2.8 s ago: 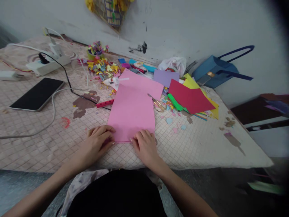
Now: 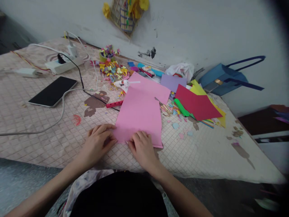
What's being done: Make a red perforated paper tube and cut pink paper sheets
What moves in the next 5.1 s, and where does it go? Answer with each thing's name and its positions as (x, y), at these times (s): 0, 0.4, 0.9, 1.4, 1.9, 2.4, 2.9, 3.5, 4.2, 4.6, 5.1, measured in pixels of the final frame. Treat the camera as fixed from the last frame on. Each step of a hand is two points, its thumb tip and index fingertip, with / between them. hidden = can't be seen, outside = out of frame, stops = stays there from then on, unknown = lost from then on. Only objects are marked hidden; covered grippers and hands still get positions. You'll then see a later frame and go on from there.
left hand: (116, 139)/(113, 141) (114, 141)/(113, 142) (116, 140)/(116, 140) (120, 140)/(118, 142) (122, 139)/(118, 142) (116, 139)/(115, 140) (115, 139)/(113, 141) (123, 140)/(122, 141) (123, 140)/(120, 142) (118, 138)/(117, 139) (115, 139)/(114, 140)

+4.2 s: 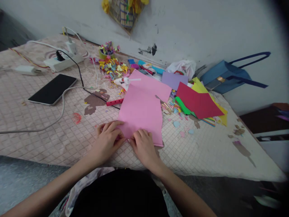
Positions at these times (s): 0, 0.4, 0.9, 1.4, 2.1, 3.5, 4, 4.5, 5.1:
left hand: (124, 138)/(121, 140) (119, 136)/(118, 137) (115, 137)/(115, 138) (115, 137)/(111, 139) (120, 135)/(119, 129) stops
right hand: (130, 138)/(133, 140) (131, 140)/(133, 140) (131, 140)/(133, 140) (130, 139)/(133, 141) (130, 139)/(133, 140) (137, 139)/(140, 141) (139, 140)/(143, 142) (144, 141)/(147, 144) (152, 141)/(154, 145)

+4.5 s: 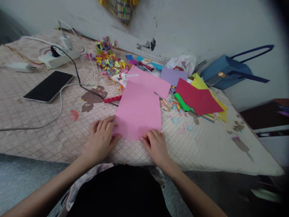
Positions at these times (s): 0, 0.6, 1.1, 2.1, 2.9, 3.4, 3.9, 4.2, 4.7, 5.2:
left hand: (118, 133)/(118, 127) (118, 134)/(118, 127) (118, 134)/(118, 127) (132, 156)/(139, 145) (111, 135)/(112, 135) (113, 133)/(110, 135) (108, 129)/(108, 131) (122, 154)/(132, 146) (108, 155)/(114, 135) (110, 129)/(112, 121)
right hand: (142, 137)/(145, 141) (150, 138)/(153, 142) (160, 139)/(162, 143) (149, 154)/(142, 144) (148, 153)/(142, 144) (149, 153)/(142, 144) (149, 153)/(142, 144) stops

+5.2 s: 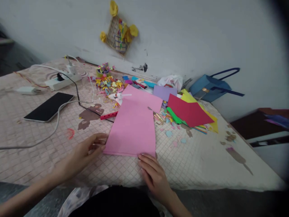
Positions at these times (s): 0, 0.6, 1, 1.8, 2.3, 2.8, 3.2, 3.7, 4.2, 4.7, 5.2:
pink paper sheet: (134, 126) (135, 126) (134, 127) (133, 125) (130, 123) (130, 125) stops
gold-handled scissors: (156, 115) (157, 115) (155, 114) (162, 137) (160, 137) (162, 142) (163, 164) (161, 166) (160, 168) (160, 166) (161, 165)
left hand: (105, 146)/(107, 138) (114, 143)/(117, 139) (116, 140)/(120, 138) (116, 138)/(118, 133) (121, 152)/(124, 153) (133, 151)/(138, 152) (131, 150)/(138, 151) (131, 150)/(135, 149) stops
right hand: (144, 170)/(137, 163) (161, 119)/(160, 118) (157, 115)/(157, 113) (153, 144)/(159, 145) (150, 143)/(155, 143) (159, 145)/(158, 150) (163, 174)/(166, 167) (162, 176)/(167, 168) (160, 174)/(165, 167) stops

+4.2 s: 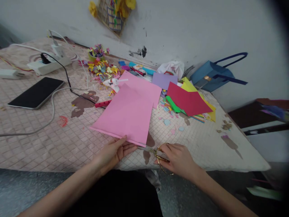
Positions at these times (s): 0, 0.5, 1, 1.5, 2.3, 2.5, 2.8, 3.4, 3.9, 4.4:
pink paper sheet: (124, 112) (124, 112) (124, 112) (130, 114) (131, 146) (130, 145) (102, 131) (92, 124) (91, 118) (92, 113)
gold-handled scissors: (156, 154) (156, 152) (157, 151) (159, 136) (173, 147) (174, 140) (149, 116) (139, 113) (146, 135) (129, 159)
left hand: (128, 137)/(132, 137) (129, 137)/(133, 136) (129, 137)/(132, 137) (134, 140)/(138, 139) (116, 138)/(119, 136) (116, 140)/(118, 139) (86, 137)/(85, 128) (115, 147)/(118, 142) (118, 132)/(123, 132) (126, 128)/(125, 128)
right hand: (157, 160)/(161, 153) (156, 159)/(162, 153) (157, 158)/(162, 153) (153, 141)/(155, 147) (167, 153)/(166, 153) (167, 147)/(168, 149) (143, 118)/(142, 126) (130, 113)/(128, 112) (152, 130)/(134, 137) (140, 154)/(115, 178)

